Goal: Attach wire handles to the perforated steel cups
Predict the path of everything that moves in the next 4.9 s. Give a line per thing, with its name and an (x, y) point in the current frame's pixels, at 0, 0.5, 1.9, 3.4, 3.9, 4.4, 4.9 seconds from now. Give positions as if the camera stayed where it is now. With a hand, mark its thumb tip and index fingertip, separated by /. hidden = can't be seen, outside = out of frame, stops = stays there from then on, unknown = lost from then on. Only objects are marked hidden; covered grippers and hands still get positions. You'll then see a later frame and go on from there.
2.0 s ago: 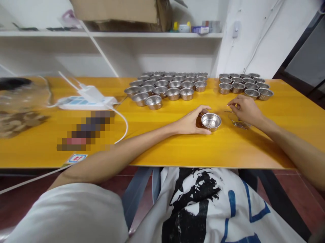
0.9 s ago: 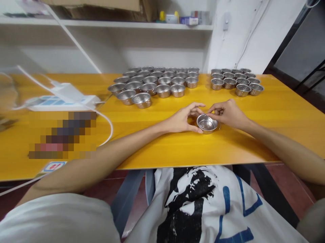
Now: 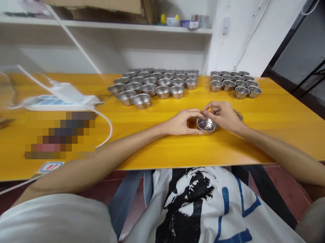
perforated steel cup: (207, 125) (204, 126) (197, 119) (196, 119) (198, 118) (200, 121) (204, 125)
curved wire handle: (210, 119) (207, 123) (203, 118) (203, 120) (204, 118) (204, 119) (204, 121)
left hand: (204, 135)/(206, 122) (202, 137)/(208, 122) (201, 130)/(205, 115) (203, 130)/(205, 115) (199, 130)/(206, 112) (199, 134)/(208, 118) (201, 138)/(205, 126)
right hand: (202, 113)/(204, 114) (208, 125)/(207, 126) (200, 119)/(207, 127) (201, 120)/(206, 129) (205, 115)/(206, 115) (205, 118)/(205, 119) (202, 117)/(204, 120)

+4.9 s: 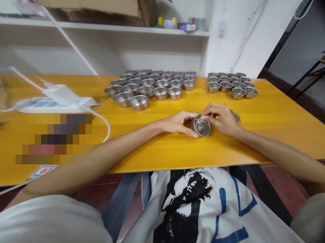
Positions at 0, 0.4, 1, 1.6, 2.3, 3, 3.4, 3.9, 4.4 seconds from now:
perforated steel cup: (202, 126) (201, 126) (200, 126) (201, 119) (199, 105) (214, 94) (222, 95) (224, 93) (225, 92)
left hand: (198, 139)/(203, 127) (198, 140)/(203, 127) (200, 142)/(206, 127) (203, 132)/(206, 114) (198, 111)/(197, 99) (193, 112)/(195, 100) (193, 114)/(197, 107) (191, 117)/(197, 115) (180, 106)/(185, 102)
right hand: (199, 118)/(202, 121) (200, 118)/(202, 119) (199, 123)/(204, 117) (201, 115)/(204, 112) (205, 109)/(206, 114) (216, 100)/(216, 102) (226, 98)/(223, 98) (230, 97)/(226, 96) (229, 96)/(225, 95)

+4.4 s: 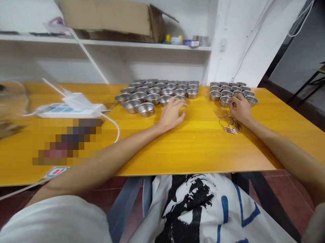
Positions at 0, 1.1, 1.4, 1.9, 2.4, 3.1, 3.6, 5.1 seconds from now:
perforated steel cup: (180, 100) (205, 135) (205, 135) (206, 136) stops
curved wire handle: hidden (222, 120) (222, 111) (220, 119) (221, 122) (211, 127) (211, 130) (214, 131)
left hand: (184, 113)/(189, 110) (203, 149)/(208, 123) (202, 148)/(209, 123) (202, 148)/(210, 123) (198, 142)/(209, 122) (201, 145)/(210, 126) (203, 143)/(207, 133) (202, 141)/(207, 130)
right hand: (230, 104)/(226, 103) (218, 113)/(213, 115) (224, 105)/(216, 105) (219, 111)/(215, 111) (213, 113)/(212, 114) (208, 123)/(204, 123) (206, 127)/(203, 126) (206, 124)/(206, 124)

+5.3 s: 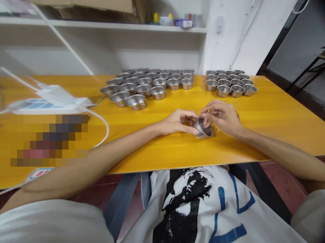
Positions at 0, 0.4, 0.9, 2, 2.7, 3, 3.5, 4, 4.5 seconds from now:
perforated steel cup: (204, 129) (207, 128) (208, 127) (197, 115) (199, 114) (196, 114) stops
curved wire handle: (212, 124) (209, 120) (210, 119) (209, 112) (205, 111) (202, 113) (202, 113) hidden hidden
left hand: (198, 134)/(203, 122) (204, 133)/(203, 120) (205, 132)/(199, 119) (191, 105)/(196, 109) (195, 107)/(199, 113) (196, 113)/(199, 113) stops
right hand: (201, 115)/(201, 116) (202, 113)/(203, 113) (201, 114)/(203, 107) (219, 102)/(203, 109) (203, 112)/(208, 120) (201, 114)/(204, 123) (199, 112)/(204, 121) (200, 111)/(199, 121) (200, 110)/(200, 121)

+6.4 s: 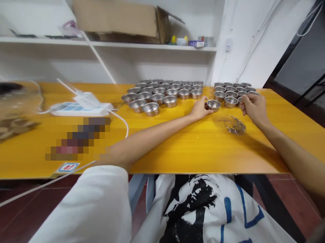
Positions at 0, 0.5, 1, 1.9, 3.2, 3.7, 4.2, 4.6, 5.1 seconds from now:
perforated steel cup: hidden hidden hidden (200, 87) hidden (185, 108) (203, 118) (204, 125) (207, 129)
perforated steel cup: hidden hidden hidden (198, 87) (181, 114) stops
perforated steel cup: (196, 94) (196, 94) (196, 94) (196, 94) (169, 123) stops
curved wire handle: hidden hidden hidden (230, 122) (231, 121) (232, 120) (234, 114) (223, 119) (221, 122)
left hand: (212, 113)/(209, 101) (211, 107)/(212, 99) (181, 106)/(183, 102) (197, 96)/(200, 83) unknown
right hand: (241, 94)/(239, 105) (241, 96)/(242, 108) (229, 121)/(231, 111) (235, 120)/(231, 118) (237, 117)/(231, 118) (233, 113)/(233, 115) (227, 104)/(228, 105) (219, 113)/(216, 114) (213, 118)/(212, 117)

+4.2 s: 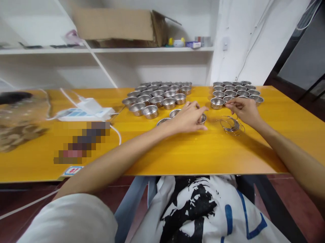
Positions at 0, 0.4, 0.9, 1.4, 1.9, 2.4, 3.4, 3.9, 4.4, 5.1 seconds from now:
perforated steel cup: (201, 119) (202, 126) (205, 130) (205, 129) (207, 132) (209, 131) (208, 129) (209, 129) (206, 127) (205, 128)
curved wire handle: (232, 113) (220, 120) (218, 123) (216, 126) (219, 127) (217, 127) (215, 124) (215, 124) (212, 124) (211, 126)
left hand: (205, 128)/(207, 116) (205, 136)/(204, 114) (207, 140)/(206, 114) (207, 139)/(206, 116) (211, 143)/(210, 121) (216, 143)/(211, 122) (212, 141)/(208, 121) (212, 141)/(208, 121) (208, 134)/(209, 119) (207, 130)/(210, 129)
right hand: (225, 104)/(226, 105) (215, 114)/(214, 114) (210, 119)/(209, 118) (206, 121)/(210, 122) (211, 119)/(210, 120) (209, 120)/(210, 118) (208, 118)/(212, 124) (209, 117)/(212, 122) (213, 121)/(210, 122) (209, 126)/(216, 133)

